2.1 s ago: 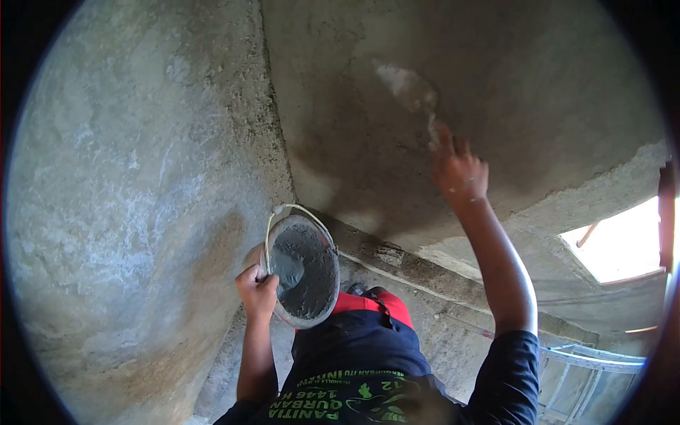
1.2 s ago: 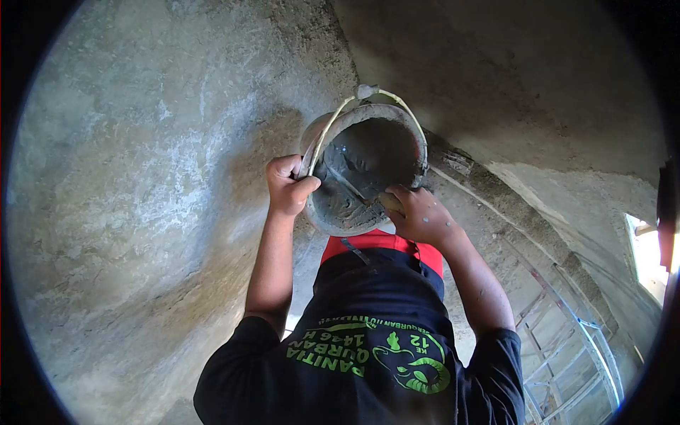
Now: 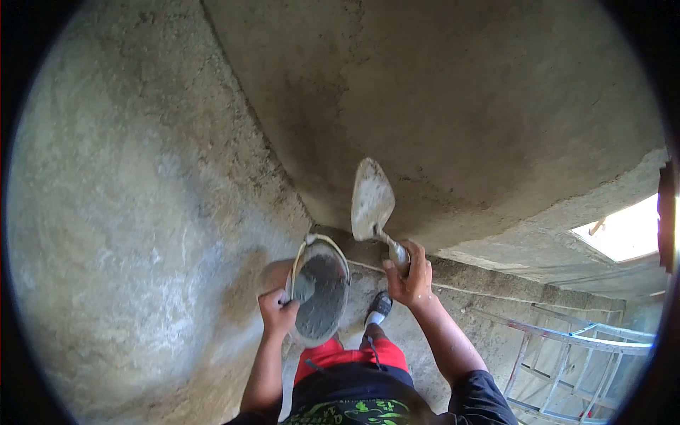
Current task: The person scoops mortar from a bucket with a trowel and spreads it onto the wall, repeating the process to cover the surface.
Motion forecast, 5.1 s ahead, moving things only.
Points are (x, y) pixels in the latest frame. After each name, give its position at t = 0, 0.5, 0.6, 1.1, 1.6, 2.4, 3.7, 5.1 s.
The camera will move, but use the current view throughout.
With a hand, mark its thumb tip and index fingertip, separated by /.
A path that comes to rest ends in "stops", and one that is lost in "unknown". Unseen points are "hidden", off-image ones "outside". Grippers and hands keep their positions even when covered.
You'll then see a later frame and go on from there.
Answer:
mortar bucket with wire handle: (317, 291) (311, 305) (304, 304) (297, 303) (306, 308) (304, 311) (301, 312) (357, 296)
pointed masonry trowel: (375, 215) (387, 152) (387, 147) (386, 145) (372, 147) (370, 155) (350, 159) (425, 297)
left hand: (290, 302)/(281, 309) (282, 312)/(271, 317) (279, 310)/(269, 315) (273, 310)/(262, 314) (281, 315)/(270, 319) (278, 316)/(268, 320) (274, 311)/(263, 315) (311, 289)/(298, 305)
right hand: (386, 265)/(400, 243) (383, 205)/(399, 189) (382, 200)/(398, 184) (380, 198)/(394, 182) (373, 199)/(387, 182) (370, 209)/(384, 193) (369, 209)/(380, 190) (454, 335)/(445, 314)

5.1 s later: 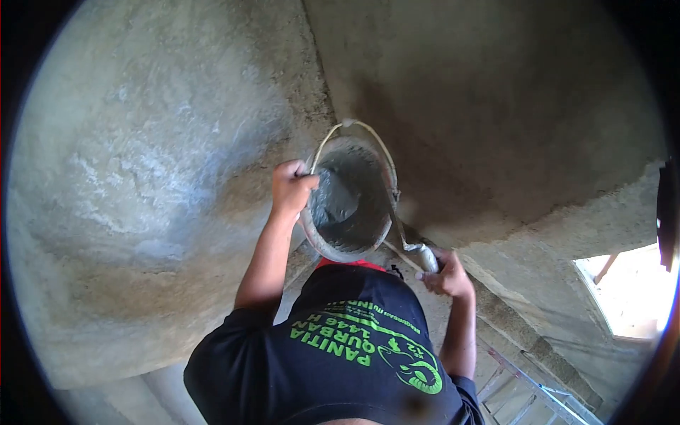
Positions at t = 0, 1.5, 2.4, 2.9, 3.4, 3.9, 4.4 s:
mortar bucket with wire handle: (345, 200) (310, 175) (314, 175) (313, 163) (314, 182) (297, 189) (298, 188)
pointed masonry trowel: (403, 234) (301, 191) (295, 197) (342, 175) (375, 109) (389, 90) (393, 79)
left hand: (314, 180)/(299, 185) (284, 140)/(270, 134) (295, 147)/(277, 137) (276, 137)/(259, 135) (289, 168)/(276, 171) (277, 179)/(266, 181) (279, 180)/(269, 181)
right hand: (417, 281)/(417, 262) (329, 220)/(332, 210) (321, 217)/(319, 217) (372, 210)/(347, 209) (378, 156)/(388, 141) (377, 133)/(392, 120) (383, 125)/(397, 110)

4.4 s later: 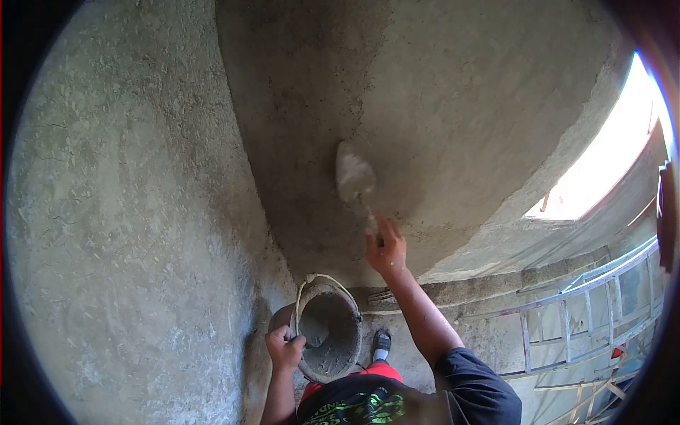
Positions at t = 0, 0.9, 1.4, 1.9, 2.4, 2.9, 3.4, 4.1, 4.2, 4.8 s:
mortar bucket with wire handle: (324, 333) (325, 336) (331, 339) (333, 341) (338, 342) (354, 326) (391, 307) (388, 327) (388, 327) (393, 318)
pointed masonry trowel: (358, 186) (375, 175) (361, 176) (372, 203) (359, 270) (393, 302) (423, 276) (430, 263) (435, 259) (450, 246)
left hand: (299, 337)/(290, 345) (301, 341)/(291, 349) (307, 343)/(298, 350) (309, 346)/(298, 353) (311, 348)/(302, 356) (330, 331)/(326, 341) (371, 325)/(370, 335) (344, 361)/(347, 355) (339, 363)/(344, 359) (333, 307)/(334, 308)
right hand: (371, 234)/(379, 214) (378, 227)/(389, 208) (366, 228)/(376, 208) (378, 248)/(386, 231) (376, 301)/(380, 285) (405, 331)/(411, 329) (424, 304)/(421, 304) (434, 312)/(428, 296) (441, 313)/(435, 295) (450, 301)/(445, 282)

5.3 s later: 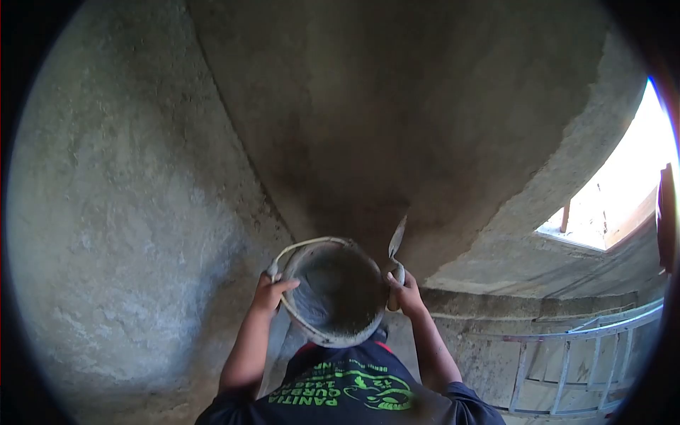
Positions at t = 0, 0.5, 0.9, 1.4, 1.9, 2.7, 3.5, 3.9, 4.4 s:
mortar bucket with wire handle: (334, 292) (312, 281) (297, 281) (300, 286) (309, 290) (303, 282) (301, 275) (304, 277) (297, 273)
pointed masonry trowel: (394, 249) (383, 278) (334, 285) (318, 292) (299, 301) (308, 281) (308, 285) (296, 304) (332, 279)
left hand: (294, 283)/(294, 267) (286, 279)/(284, 271) (265, 276)/(261, 269) (263, 285)/(245, 291) (277, 280)/(279, 268) (262, 259)/(266, 238) (265, 255)/(269, 239) (272, 258)/(276, 246) (254, 260)/(251, 253)
right hand: (390, 274)/(389, 274) (396, 308)/(407, 299) (378, 308)/(376, 286) (350, 294)/(350, 287) (338, 300)/(332, 298) (343, 300)/(338, 282) (345, 302)/(342, 289) (330, 304)/(323, 295) (371, 295)/(362, 309)

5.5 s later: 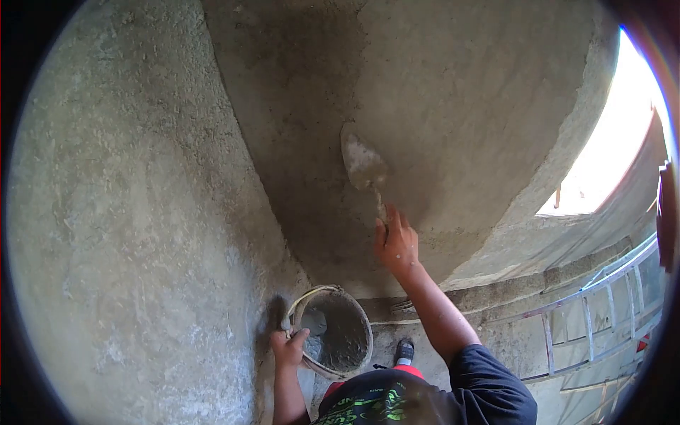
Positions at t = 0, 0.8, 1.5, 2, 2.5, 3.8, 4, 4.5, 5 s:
mortar bucket with wire handle: (330, 333) (334, 338) (336, 339) (338, 345) (346, 349) (381, 335) stops
pointed masonry trowel: (368, 172) (359, 213) (369, 168) (374, 223) (370, 268) (370, 337) (373, 353) (388, 343) (383, 349)
left hand: (308, 329)/(301, 330) (311, 334)/(304, 331) (315, 340)/(311, 332) (317, 347)/(312, 333) (323, 351)/(317, 353) (342, 336)/(340, 331) (343, 334)/(341, 332) (349, 335)/(348, 332) (353, 335)/(350, 334)
right hand: (380, 224)/(388, 206) (380, 251)/(386, 234) (379, 218)/(388, 200) (385, 265)/(392, 251) (387, 296)/(393, 281) (406, 343)/(405, 339) (407, 350)/(405, 348) (418, 340)/(414, 337) (414, 338)/(409, 334)

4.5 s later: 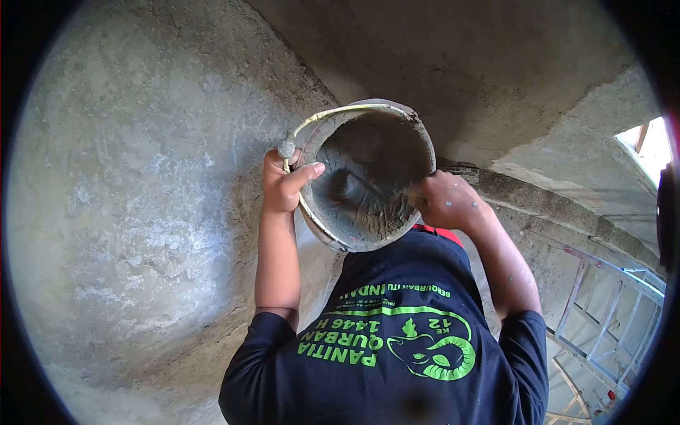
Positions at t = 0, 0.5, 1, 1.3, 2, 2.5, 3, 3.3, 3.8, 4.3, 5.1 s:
mortar bucket with wire handle: (365, 176) (368, 177) (373, 182) (374, 177) (348, 168) (338, 175) (324, 177) (323, 177) (326, 178) (329, 179) (332, 181)
pointed masonry trowel: (385, 195) (379, 203) (369, 203) (357, 188) (391, 141) outside (352, 41) outside outside outside outside
left hand: (315, 167)/(315, 163) (324, 170)/(320, 167) (330, 174)/(310, 181) (326, 174)/(302, 177) (301, 164)/(293, 158) (306, 168)/(304, 157) (300, 169)/(299, 162) (301, 169)/(303, 149) (303, 170)/(304, 152) (305, 173)/(307, 154) (310, 174)/(311, 156)
right hand: (423, 205)/(420, 199) (421, 201)/(418, 194) (404, 201)/(417, 207) (394, 195)/(401, 208) (435, 181)/(421, 187) (379, 59)/(386, 29) (369, 87)/(377, 64) (378, 37)/(391, 16) (357, 8)/outside (381, 32)/(396, 9) (368, 40)/(380, 18)

